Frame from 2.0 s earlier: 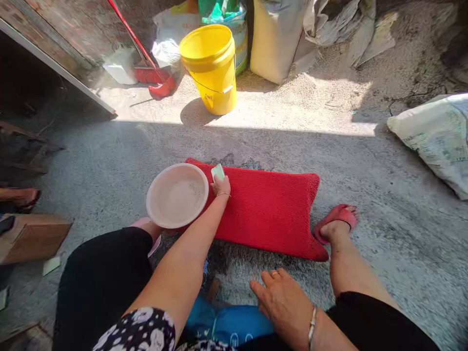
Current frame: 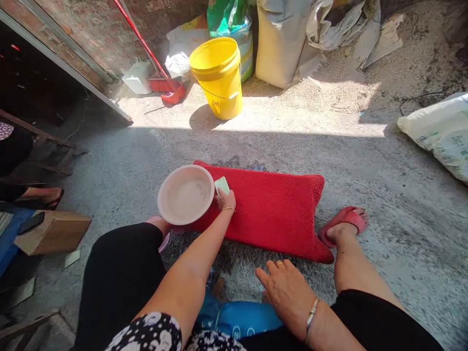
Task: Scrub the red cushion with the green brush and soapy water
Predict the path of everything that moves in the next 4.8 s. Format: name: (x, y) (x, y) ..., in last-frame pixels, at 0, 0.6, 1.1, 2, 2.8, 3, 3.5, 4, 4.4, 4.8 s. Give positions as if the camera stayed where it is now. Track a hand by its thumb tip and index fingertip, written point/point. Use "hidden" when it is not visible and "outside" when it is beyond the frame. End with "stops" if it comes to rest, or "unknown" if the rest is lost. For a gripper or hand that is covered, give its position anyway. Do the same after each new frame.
green scrub brush: (222, 187) (288, 208) (278, 196) (301, 240) (277, 238) (271, 238) (267, 243) (227, 206) (262, 221) (246, 227)
left hand: (231, 191)/(218, 188) (287, 220)/(284, 205) (284, 208)/(273, 194) (298, 258)/(295, 236) unknown
right hand: (267, 285)/(261, 278) (266, 286)/(260, 281) (267, 288)/(263, 283) (266, 294)/(263, 283) (272, 278)/(267, 268) (270, 283)/(266, 269) (267, 282)/(262, 270) (268, 271)/(264, 258) (260, 228)/(266, 218) (242, 231)/(249, 220)

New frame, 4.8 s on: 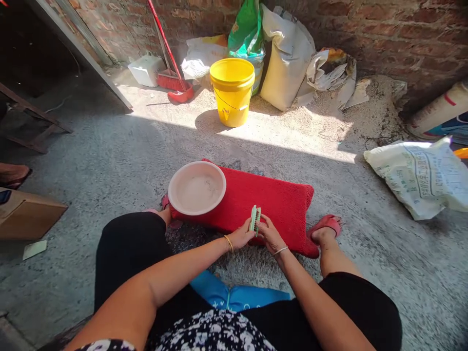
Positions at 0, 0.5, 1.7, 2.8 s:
green scrub brush: (255, 219) (241, 205) hidden (314, 219)
left hand: (258, 232)/(258, 221) (241, 232)/(240, 231) (223, 213)/(227, 214) (190, 177)/(197, 173)
right hand: (256, 220)/(256, 215) (235, 211)/(241, 200) unknown

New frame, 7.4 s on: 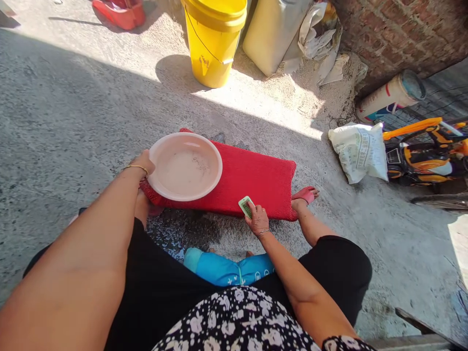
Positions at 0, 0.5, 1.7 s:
green scrub brush: (247, 207) (265, 205) (227, 196)
right hand: (247, 216)/(248, 202) (261, 211)/(271, 201) (230, 206)/(230, 193)

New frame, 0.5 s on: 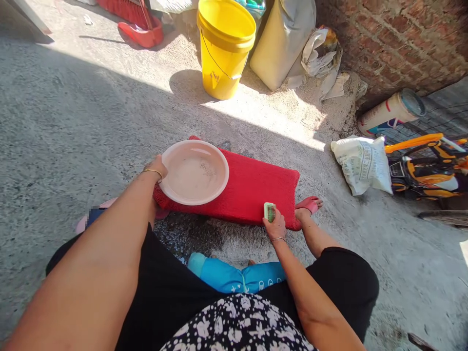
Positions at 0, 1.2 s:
green scrub brush: (270, 213) (232, 202)
right hand: (265, 218)/(275, 209) (235, 212)/(235, 199)

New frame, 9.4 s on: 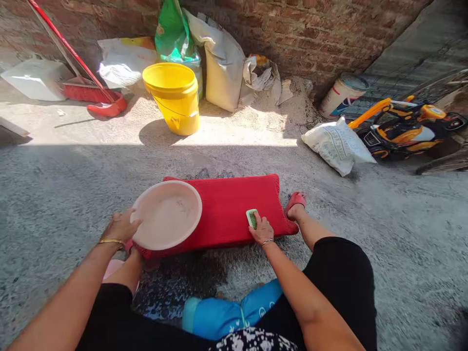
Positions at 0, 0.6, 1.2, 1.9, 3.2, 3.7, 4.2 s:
green scrub brush: (252, 218) (253, 218) (284, 227) (268, 230) (260, 206) (213, 204) (288, 201)
left hand: (144, 217)/(140, 211) (199, 241)/(199, 234) (212, 239)/(213, 237) (206, 248)/(208, 245) (209, 250)/(214, 251) (206, 252)/(210, 254) (210, 253)/(214, 254)
right hand: (254, 225)/(258, 212) (251, 228)/(259, 218) (276, 229)/(286, 227) (263, 233)/(272, 229) (258, 211)/(265, 206) (217, 210)/(221, 203) (280, 202)/(288, 200)

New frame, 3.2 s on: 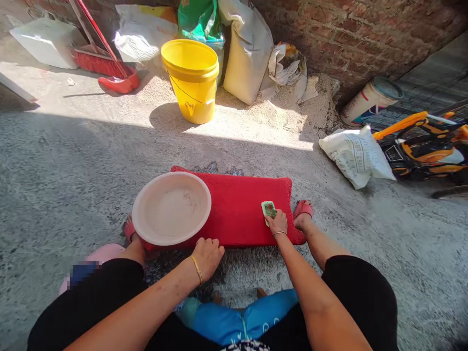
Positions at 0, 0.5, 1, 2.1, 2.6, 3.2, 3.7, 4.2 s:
green scrub brush: (269, 211) (220, 202) (299, 209) (300, 196) (215, 196) (301, 208) (228, 215) hidden
right hand: (266, 216)/(274, 211) (224, 209)/(229, 202) (290, 210)/(299, 208) (294, 194)/(303, 194) (216, 204)/(220, 196) (294, 210)/(304, 208) (230, 224)/(235, 215) unknown

